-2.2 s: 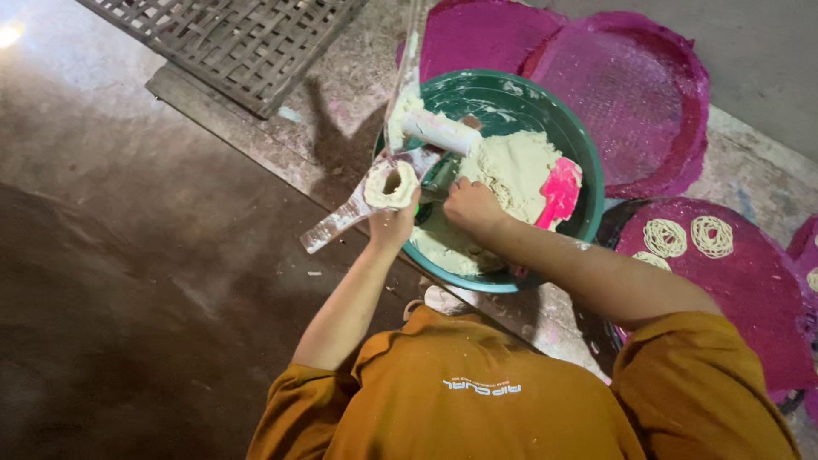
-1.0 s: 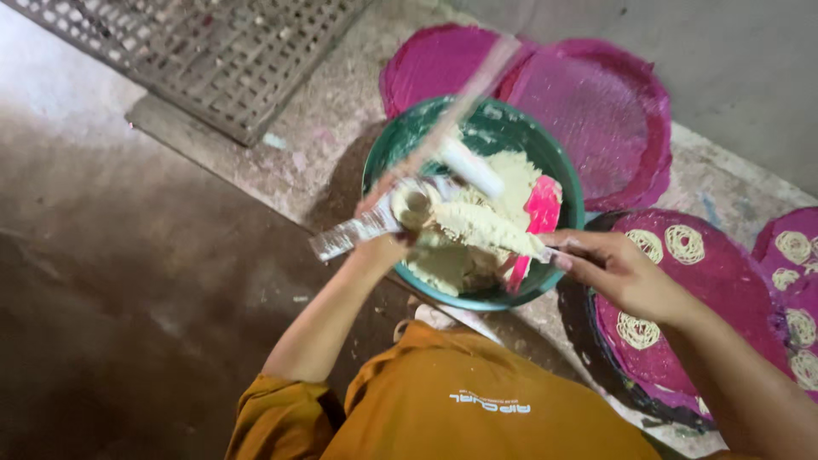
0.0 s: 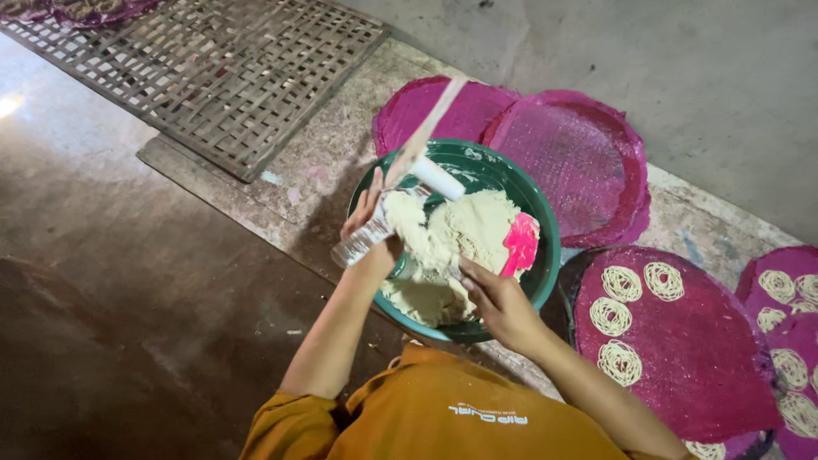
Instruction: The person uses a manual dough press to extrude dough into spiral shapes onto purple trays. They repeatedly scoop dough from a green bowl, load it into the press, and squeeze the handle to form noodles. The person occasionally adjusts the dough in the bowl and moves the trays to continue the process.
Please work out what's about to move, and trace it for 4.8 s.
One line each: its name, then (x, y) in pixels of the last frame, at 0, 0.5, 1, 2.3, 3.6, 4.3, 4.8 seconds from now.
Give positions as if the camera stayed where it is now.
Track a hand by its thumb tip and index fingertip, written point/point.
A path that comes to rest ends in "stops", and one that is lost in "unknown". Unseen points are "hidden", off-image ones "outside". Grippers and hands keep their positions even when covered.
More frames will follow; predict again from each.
wooden dough press: (403, 204) (418, 196) (432, 244) (414, 212) (678, 366) (770, 399) outside
wooden dough spreader: (441, 259) (467, 237) (461, 257) (453, 254) (409, 285) stops
left hand: (411, 222)/(399, 184) (421, 205)/(414, 172) (444, 265)/(442, 241) (416, 213)/(406, 190) (630, 387)/(624, 347) (715, 405)/(723, 352) (565, 338)/(563, 301)
right hand: (468, 279)/(458, 255) (492, 255)/(481, 234) (497, 267)/(489, 256) (471, 252)/(459, 224) (781, 384)/(795, 302) outside/(736, 429) outside

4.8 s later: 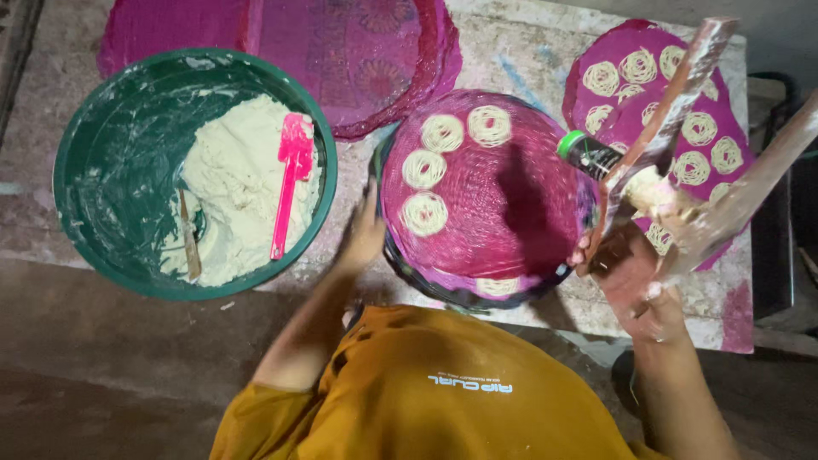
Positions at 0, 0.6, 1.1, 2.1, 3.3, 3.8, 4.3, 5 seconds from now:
wooden dough press: (658, 192) (648, 219) (646, 242) (485, 185) (475, 167) (497, 158) (530, 173) (499, 139)
left hand: (382, 217)/(368, 180) (406, 246)/(421, 232) (441, 267)/(454, 256) (387, 137)/(398, 108) (391, 99)/(425, 103) (400, 217)/(410, 185) (429, 248)/(441, 230) (405, 66)/(424, 71)
right hand: (651, 292)/(601, 225) (636, 309)/(600, 247) (628, 327)/(599, 266) (556, 195)/(539, 231) (521, 191)/(512, 221) (544, 185)/(518, 209) (591, 216)/(541, 227) (541, 158)/(541, 206)

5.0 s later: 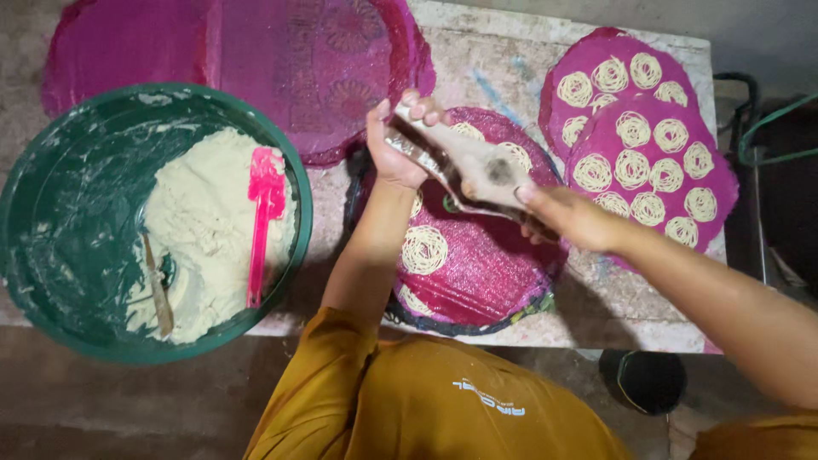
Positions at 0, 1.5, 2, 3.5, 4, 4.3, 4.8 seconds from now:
wooden dough press: (483, 172) (515, 148) (546, 195) (575, 162) (508, 246) (494, 252) (508, 241)
left hand: (382, 103)/(402, 107) (424, 206)/(435, 181) (453, 104)/(478, 128) (492, 187)/(484, 171) (409, 164)/(430, 192) (396, 171)/(418, 199) (408, 170)/(427, 193)
right hand: (527, 190)/(529, 234) (550, 175)/(539, 205) (589, 210)/(592, 253) (607, 197)/(598, 222) (551, 259)/(550, 285) (537, 271)/(532, 276) (548, 257)/(548, 270)

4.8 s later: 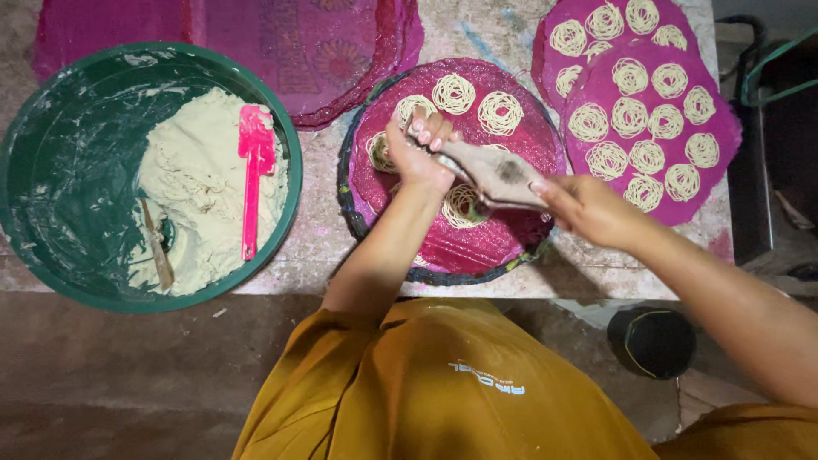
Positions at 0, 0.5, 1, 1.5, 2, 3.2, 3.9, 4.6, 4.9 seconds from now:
wooden dough press: (498, 175) (514, 146) (517, 139) (385, 363) (233, 290) outside (14, 247) (70, 244) (49, 231)
wooden dough spreader: (156, 245) (156, 245) (156, 245) (156, 245) (156, 245) hidden (178, 247) (31, 280) outside
left hand: (395, 109)/(415, 131) (442, 126)/(474, 156) (440, 193)/(445, 154) (397, 319)/(386, 316) (165, 331)/(201, 292) (28, 239)/outside (48, 240)/(20, 232) (100, 264)/(89, 219) (74, 252)/(45, 215)
right hand: (539, 189)/(541, 206) (553, 165)/(556, 190) (546, 170)/(540, 174) (480, 363)/(475, 306) (338, 214)/(331, 208) (159, 197)/(151, 187) (216, 257)/(184, 247) (86, 266)/(40, 262) (57, 263)/(18, 247)

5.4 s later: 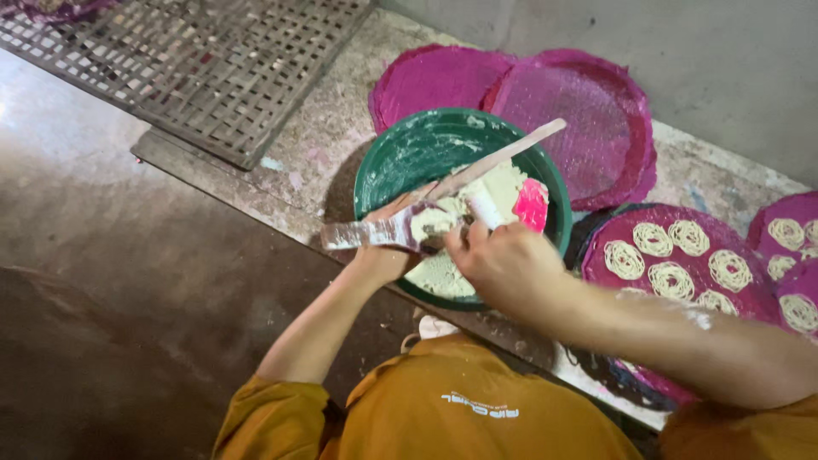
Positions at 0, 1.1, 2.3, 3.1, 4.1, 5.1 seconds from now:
wooden dough press: (432, 217) (361, 136) (771, 373) outside (779, 342) (775, 339)
wooden dough spreader: (441, 235) (465, 229) (487, 243) stops
purple mesh tray with dark-rimmed base: (675, 304) (675, 304) (675, 304) (670, 303) (706, 307) (706, 307)
left hand: (434, 241)/(435, 196) (386, 169)/(380, 158) (731, 377)/(732, 342) (622, 270)/(610, 240) (700, 247)/(713, 259) (661, 343)/(667, 309)
right hand: (490, 254)/(467, 233) (496, 250)/(482, 236) outside/(763, 411) outside/(804, 410) outside/(795, 425) outside/(785, 404)

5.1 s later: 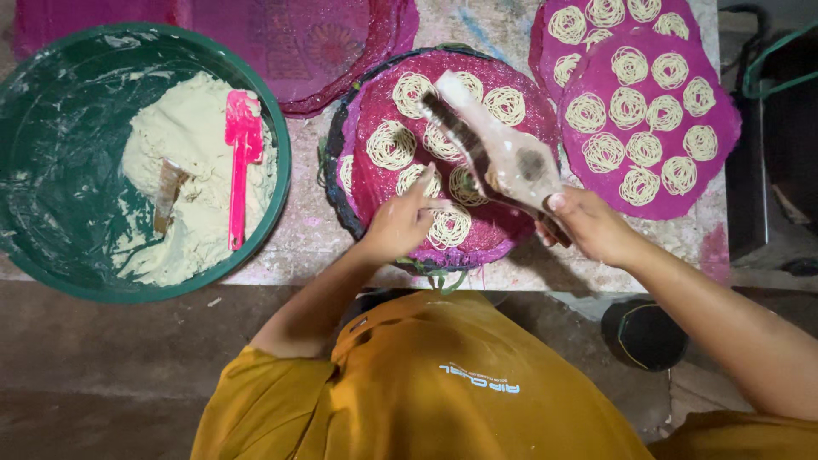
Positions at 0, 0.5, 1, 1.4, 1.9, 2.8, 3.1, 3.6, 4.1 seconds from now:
wooden dough press: (515, 164) (556, 193) (566, 172) (569, 175) (581, 158) (459, 168) (441, 181) (501, 147) (451, 160)
left hand: (426, 212)/(427, 173) (460, 92)/(492, 109) (476, 93)/(494, 111) (480, 94)/(495, 110) (507, 123)/(521, 157) (306, 126)/(346, 106) (289, 157)/(337, 131) (363, 238)/(374, 206) (364, 187)/(355, 165)
right hand: (555, 197)/(541, 223) (611, 211)/(587, 253) (610, 197)/(608, 235) (611, 198)/(611, 236) (614, 193)/(612, 224) (514, 175)/(502, 218) (497, 188)/(492, 227) (564, 172)/(517, 169) (507, 172)/(489, 210)

